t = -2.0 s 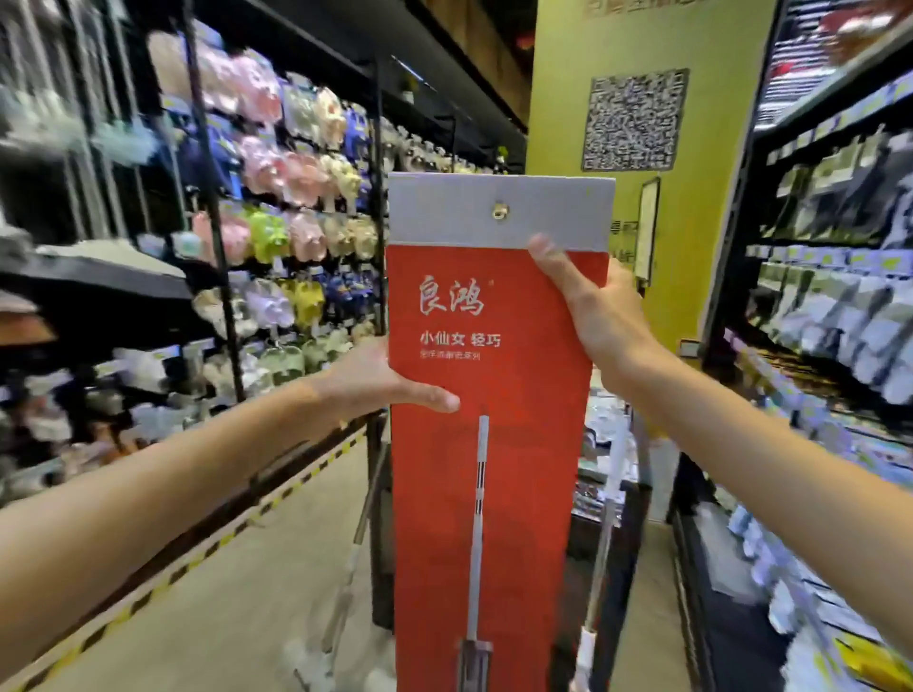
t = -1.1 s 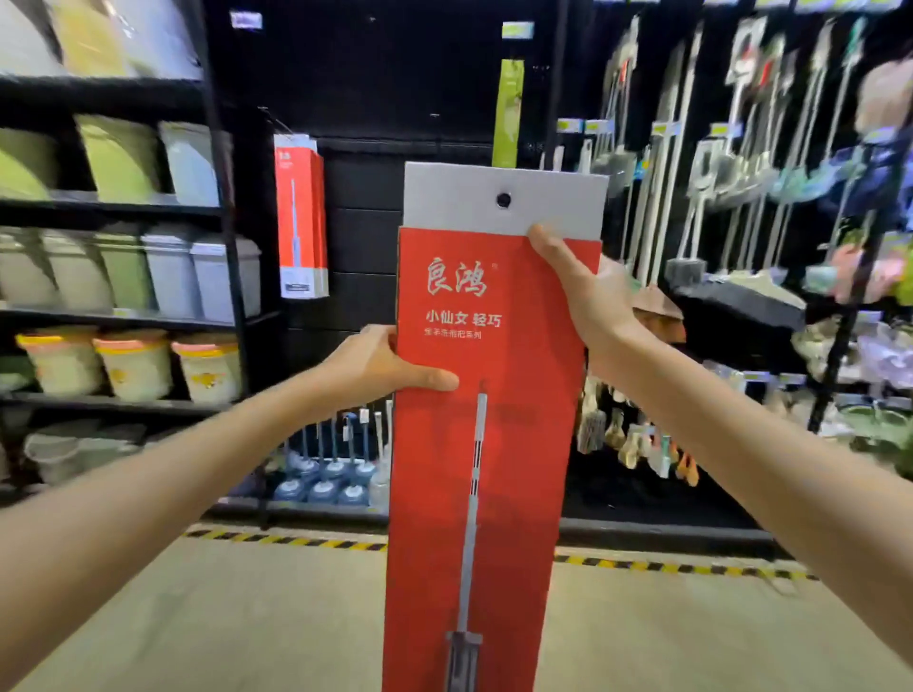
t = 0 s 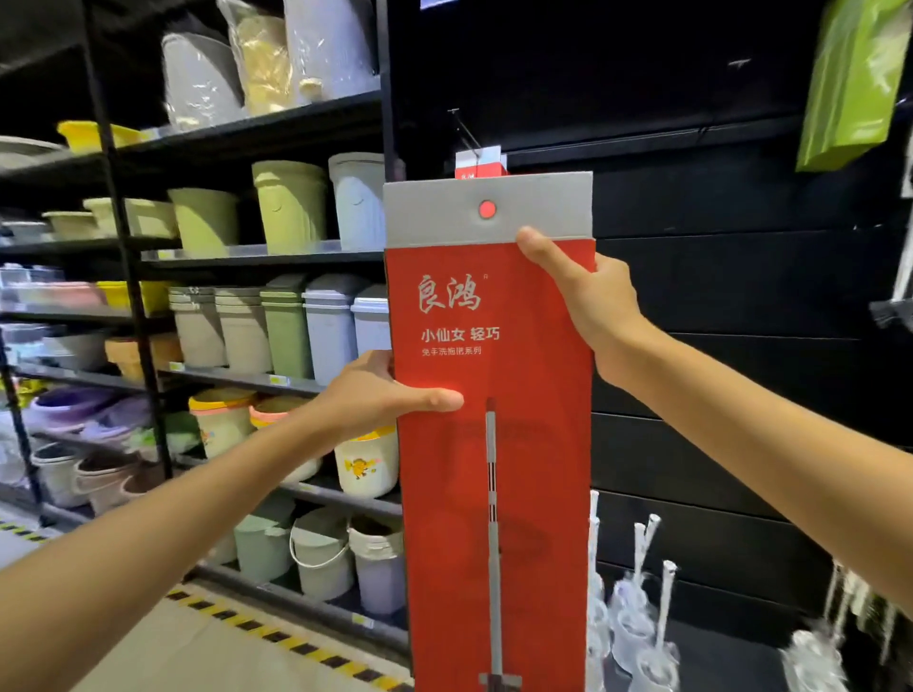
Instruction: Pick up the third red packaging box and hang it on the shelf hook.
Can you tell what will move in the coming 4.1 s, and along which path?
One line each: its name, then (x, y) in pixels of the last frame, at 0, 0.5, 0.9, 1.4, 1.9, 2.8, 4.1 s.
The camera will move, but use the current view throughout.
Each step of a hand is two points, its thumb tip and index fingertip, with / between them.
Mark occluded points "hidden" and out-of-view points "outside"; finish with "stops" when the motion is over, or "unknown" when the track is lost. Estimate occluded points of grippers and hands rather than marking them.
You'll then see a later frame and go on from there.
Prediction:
red mop packaging box: (494, 478) (419, 365) (427, 316) (450, 279) (466, 252) (469, 229) (478, 243)
left hand: (463, 401)/(451, 364) (404, 322)/(407, 309) (420, 287)/(419, 279) (437, 243)/(440, 242) (449, 216)/(454, 216) (453, 187)/(448, 190) (463, 196)/(462, 202)
right hand: (517, 225)/(522, 258) (420, 235)/(455, 245) (427, 220)/(449, 233) (445, 190)/(470, 200) (453, 170)/(480, 168) (462, 135)/(466, 152) (470, 154)/(487, 167)

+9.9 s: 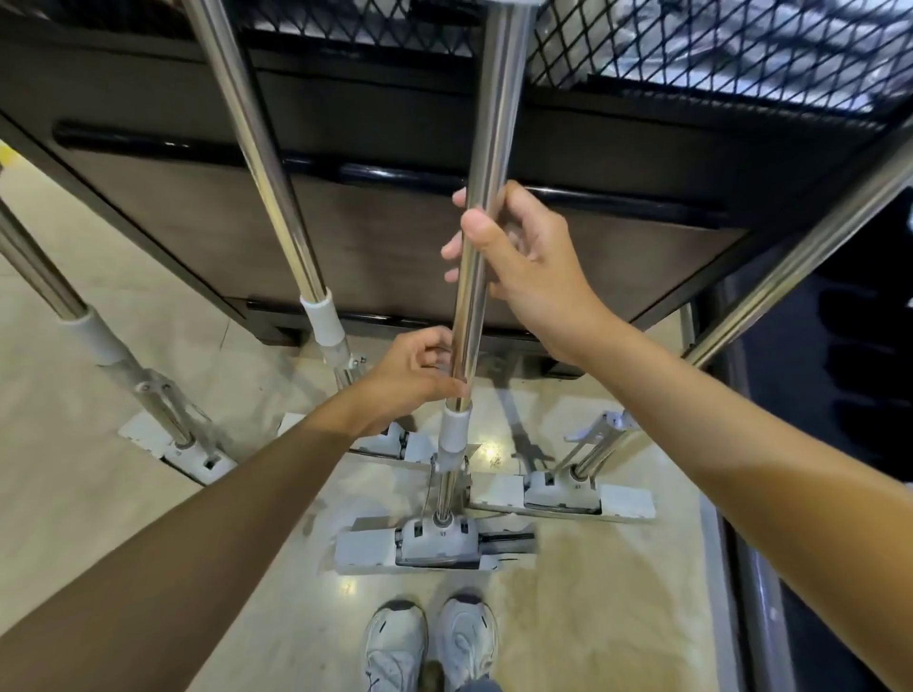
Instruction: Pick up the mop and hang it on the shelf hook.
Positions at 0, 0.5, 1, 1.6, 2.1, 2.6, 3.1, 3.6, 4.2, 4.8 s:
white sponge mop with steel pole: (469, 314) (513, 314) hidden hidden hidden hidden hidden hidden hidden hidden
left hand: (466, 395)/(472, 357) (510, 436)/(538, 370) unknown
right hand: (465, 216)/(457, 209) outside/(549, 9) unknown

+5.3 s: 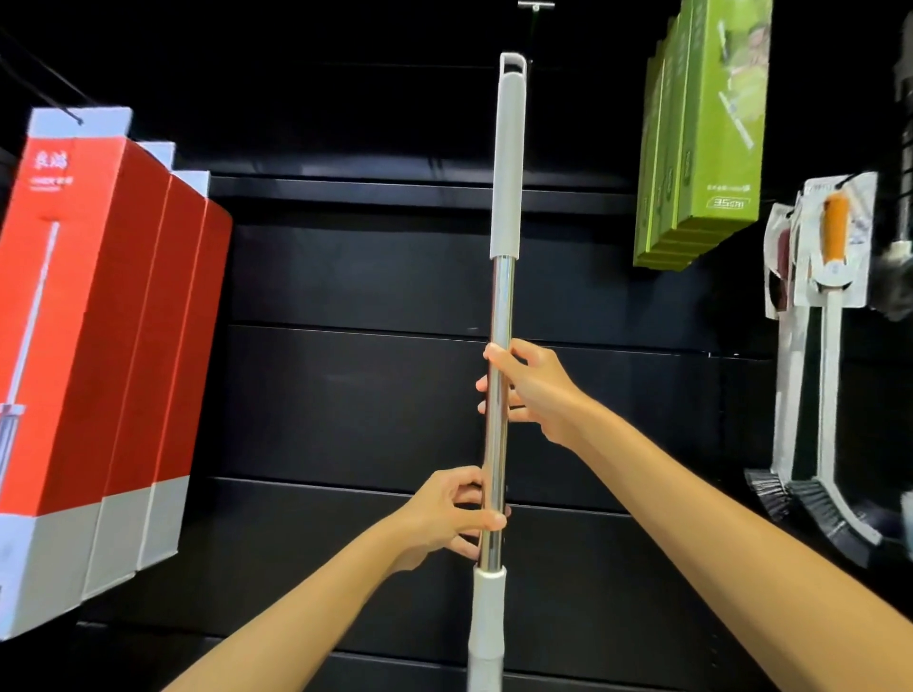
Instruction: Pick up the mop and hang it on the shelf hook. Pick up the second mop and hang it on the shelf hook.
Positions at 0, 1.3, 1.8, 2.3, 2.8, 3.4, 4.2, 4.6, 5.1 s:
white sponge mop with steel pole: (494, 499) (494, 489) (491, 475) (496, 465) (497, 460) (471, 465) (471, 465) (471, 465) hidden
left hand: (508, 519)/(508, 487) (505, 497)/(506, 473) (500, 486)/(502, 466) (503, 476)/(503, 460) (502, 476)/(502, 460) (502, 528)/(478, 492) outside unknown
right hand: (483, 346)/(483, 353) (489, 364)/(487, 368) (488, 374)/(488, 378) (490, 376)/(490, 382) (492, 378)/(491, 380) (545, 499)/(567, 476) unknown

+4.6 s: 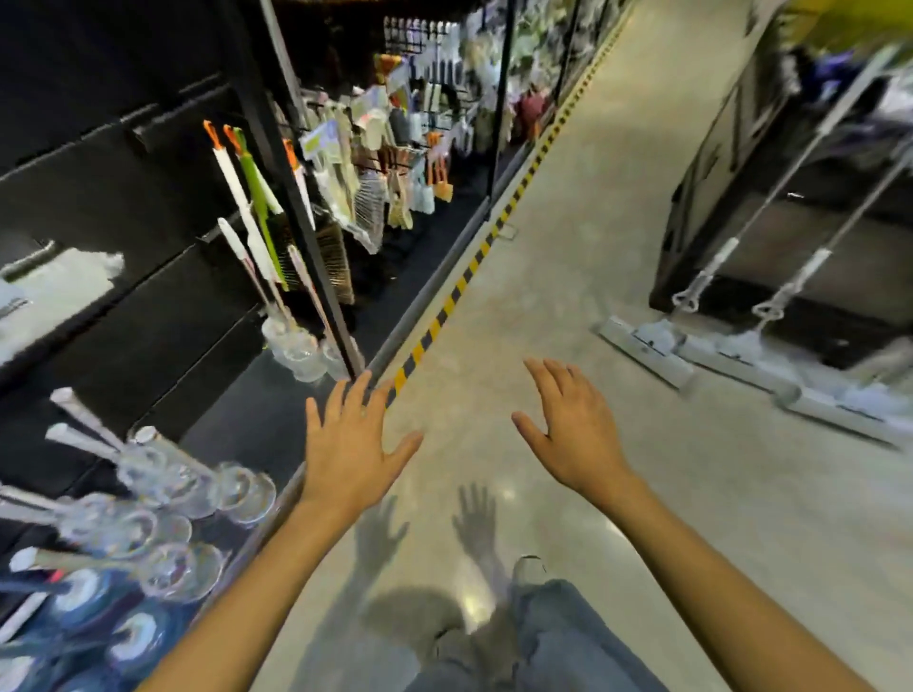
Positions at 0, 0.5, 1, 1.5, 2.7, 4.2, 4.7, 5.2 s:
white sponge mop with steel pole: (863, 404) (863, 404) (863, 404) (863, 404) (863, 404) outside outside outside
left hand: (420, 428)/(388, 384) (732, 453)/(682, 393) outside outside outside outside outside outside
right hand: (514, 409)/(531, 357) (848, 497)/(882, 450) outside outside outside outside outside outside

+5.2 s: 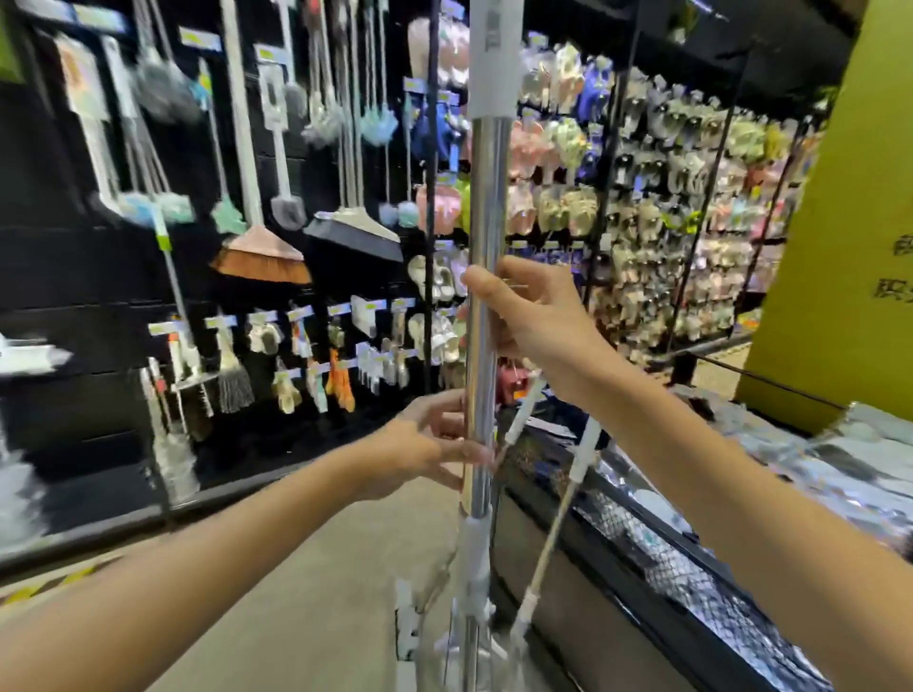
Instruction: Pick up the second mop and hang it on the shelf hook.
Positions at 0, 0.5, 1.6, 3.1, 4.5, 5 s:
white sponge mop with steel pole: (479, 435) outside outside outside outside outside
left hand: (492, 455)/(501, 415) outside outside outside outside outside
right hand: (464, 270)/(473, 302) outside outside outside outside outside

